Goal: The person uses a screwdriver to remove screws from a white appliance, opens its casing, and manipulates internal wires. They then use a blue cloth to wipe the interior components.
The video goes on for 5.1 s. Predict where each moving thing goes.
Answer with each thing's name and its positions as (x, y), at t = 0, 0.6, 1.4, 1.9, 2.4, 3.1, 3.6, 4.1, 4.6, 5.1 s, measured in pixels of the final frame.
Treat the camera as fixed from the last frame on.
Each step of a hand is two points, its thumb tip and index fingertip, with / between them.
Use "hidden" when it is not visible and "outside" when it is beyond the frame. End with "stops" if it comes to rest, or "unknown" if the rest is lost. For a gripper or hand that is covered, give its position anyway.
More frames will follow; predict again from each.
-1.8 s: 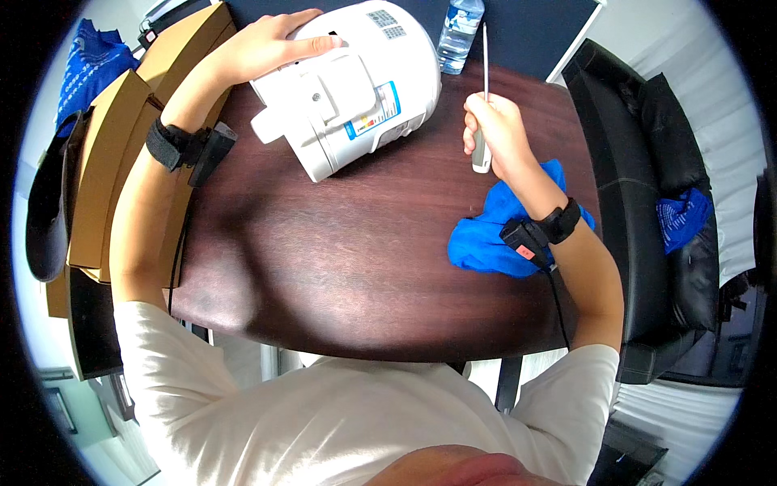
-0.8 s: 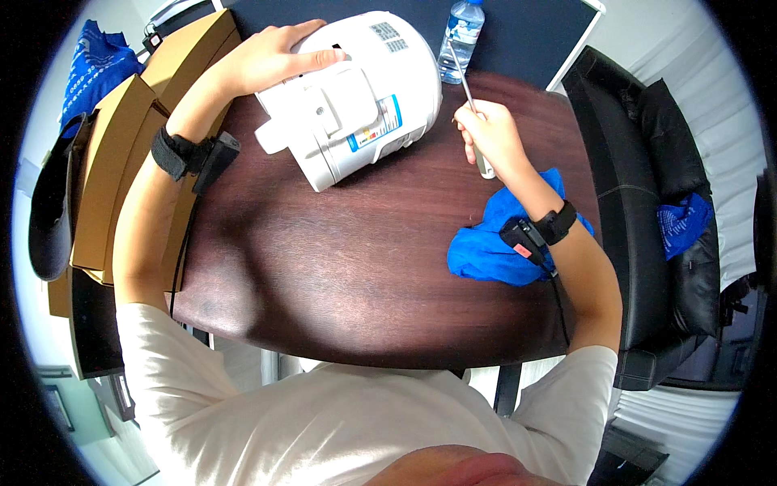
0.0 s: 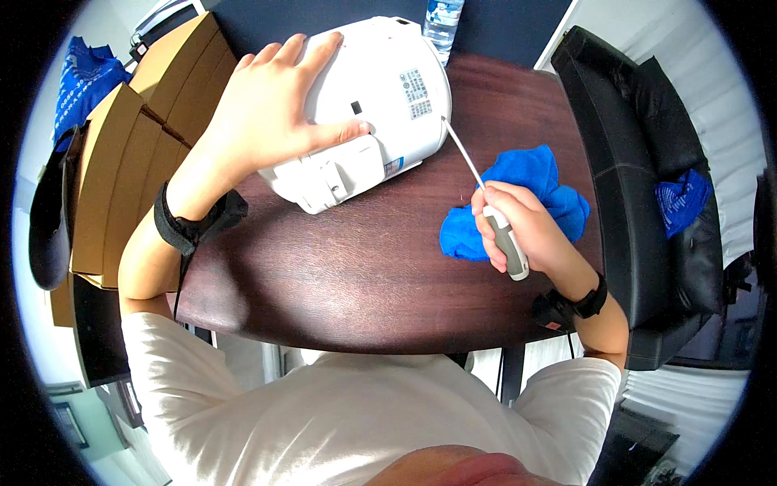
white rice cooker: (355, 105) (366, 109) (361, 138) (386, 143) (383, 146) (380, 137) (378, 130) (374, 126) stops
gray-handled screwdriver: (489, 207) (495, 155) (532, 219) (528, 243) (547, 226) (522, 187) (513, 178) (508, 168) (517, 212) (506, 187)
right hand: (488, 189)/(479, 214) (500, 161)/(508, 178) (518, 185)/(528, 241) (519, 206)/(518, 253) (528, 194)/(545, 237) (521, 188)/(535, 225) (515, 189)/(528, 214) (511, 181)/(520, 198) (497, 181)/(512, 221) (494, 177)/(512, 215)

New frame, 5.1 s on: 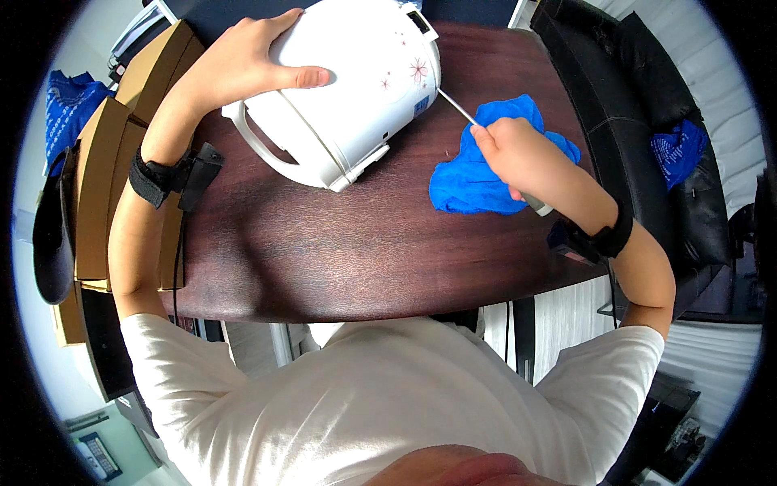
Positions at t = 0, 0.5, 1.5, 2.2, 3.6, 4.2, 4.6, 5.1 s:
gray-handled screwdriver: (483, 134) (469, 123) (482, 150) (477, 143) (465, 142) (494, 153) (504, 115) (510, 106)
left hand: (321, 86)/(291, 15) (324, 86)/(290, 15) (316, 83)/(295, 8) (315, 88)/(298, 8) (330, 57)/(329, 70) (332, 81)/(308, 16) (331, 72)/(300, 13) (341, 67)/(309, 8)
right hand: (469, 125)/(494, 161) (465, 128)/(491, 154) (473, 146)/(487, 183) (467, 142)/(485, 163) (458, 150)/(488, 163) (472, 119)/(495, 169) (475, 91)/(505, 132) (471, 82)/(511, 119)

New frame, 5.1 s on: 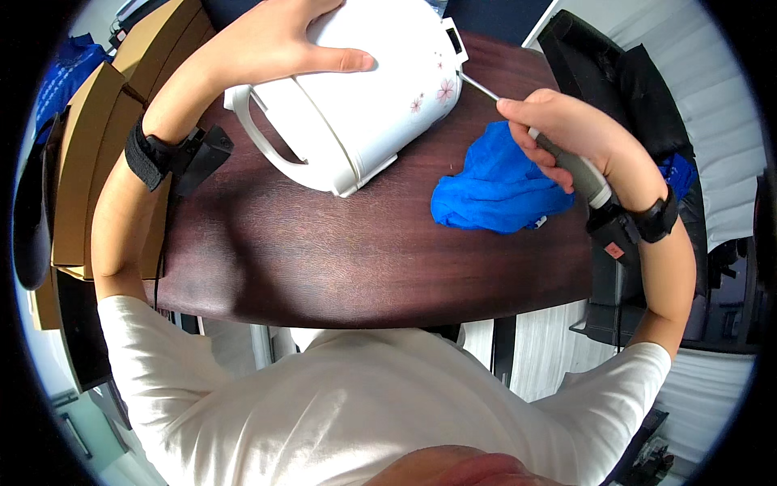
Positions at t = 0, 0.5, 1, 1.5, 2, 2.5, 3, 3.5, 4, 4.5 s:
gray-handled screwdriver: (534, 134) (505, 105) (524, 130) (511, 83) (543, 132) (556, 108) (511, 101) (541, 111) (557, 97) (553, 110)
left hand: (366, 64)/outside (369, 60)/outside (369, 79)/outside (377, 85)/outside (373, 86)/outside (375, 86)/outside (367, 83)/(339, 0) (372, 88)/outside (386, 87)/outside (386, 86)/outside
right hand: (499, 103)/(534, 147) (500, 112)/(522, 125) (496, 93)/(524, 146) (506, 87)/(545, 117) (505, 95)/(542, 143) (512, 84)/(558, 123) (501, 99)/(534, 136) (503, 80)/(535, 124) (511, 73)/(559, 108) (509, 75)/(559, 119)

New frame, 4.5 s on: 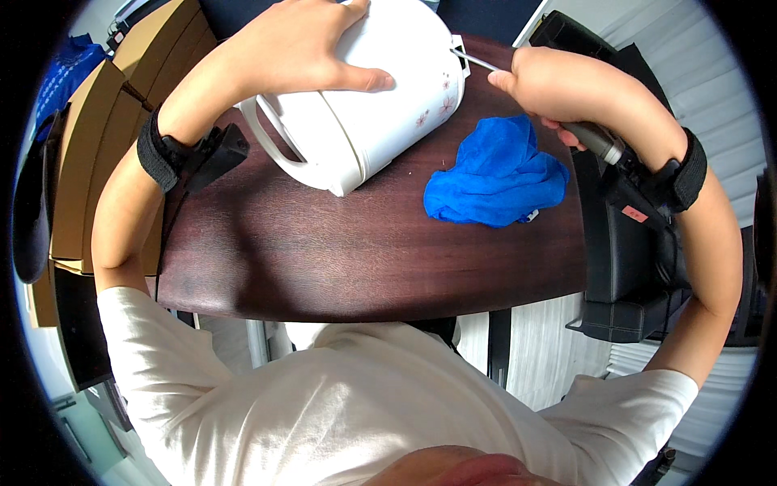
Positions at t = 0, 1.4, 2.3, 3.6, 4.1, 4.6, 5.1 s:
white rice cooker: (359, 92) (381, 98) (336, 74) (356, 79) (348, 73) (338, 62) (307, 54)
gray-handled screwdriver: (540, 103) (560, 113) (489, 81) (482, 61) (467, 49) (462, 57) (434, 78)
left hand: (380, 82)/outside (413, 99)/(397, 4) (321, 36)/outside (297, 102)/(237, 37) (236, 56)/(231, 44) (225, 45)/(248, 47) (178, 25)/(188, 54)
right hand: (497, 71)/(545, 112) (520, 83)/(561, 122) (463, 45)/(488, 91) (443, 58)/(464, 71) (430, 47)/(456, 57) (429, 55)/(449, 74) (399, 75)/(413, 94)

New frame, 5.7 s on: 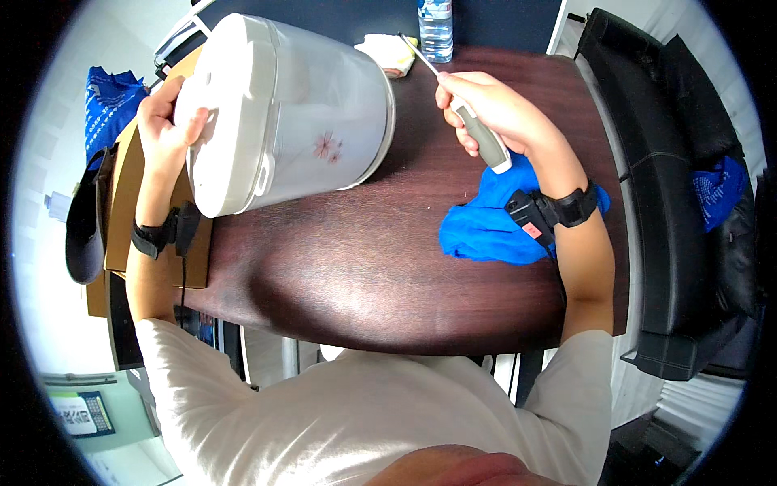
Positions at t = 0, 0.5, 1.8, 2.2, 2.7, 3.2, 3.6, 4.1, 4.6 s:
white rice cooker: (291, 115) (270, 110) (287, 102) (269, 122) (264, 135) (275, 130) (282, 125) (276, 123) (272, 127)
gray-handled screwdriver: (459, 104) (426, 111) (420, 145) (395, 182) (388, 186) (395, 178) (392, 171) (399, 170) (400, 178)
left hand: (205, 104)/(196, 100) (221, 148)/(200, 99) (264, 55)/(275, 27) (219, 75)/(230, 42) (232, 66)/(238, 50) (235, 53)/(241, 38) (247, 42)/(248, 35) (235, 88)/(227, 37) (244, 140)/(210, 61)
right hand: (437, 78)/(442, 107) (411, 118)/(400, 102) (409, 130)/(403, 147) (392, 167)/(380, 188) (390, 171)/(375, 192) (392, 164)/(374, 189) (390, 154)/(372, 180) (386, 163)/(371, 189) (393, 160)/(384, 188)

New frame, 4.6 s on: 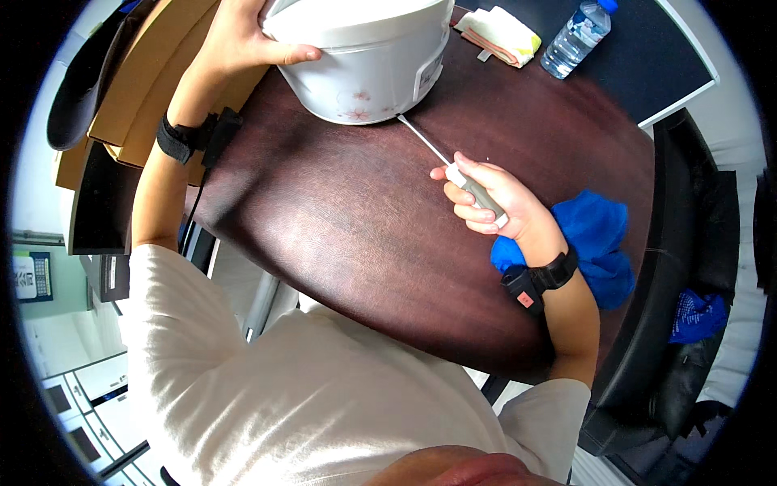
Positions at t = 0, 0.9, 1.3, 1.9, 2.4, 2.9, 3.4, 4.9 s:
white rice cooker: (359, 58) (367, 33) (358, 28) (358, 25) (356, 24) (361, 17) (364, 3) (382, 33)
gray-handled screwdriver: (458, 175) (481, 138) (451, 124) (475, 114) (474, 106) (470, 91) (469, 72) outside
left hand: (320, 57)/outside outside outside outside outside outside outside (429, 14)/outside
right hand: (459, 154)/(436, 176) (481, 114)/(458, 145) (445, 95)/(439, 132) (485, 95)/(457, 117) (476, 78)/(458, 112) (458, 65)/(464, 103) (439, 82)/(457, 91) outside

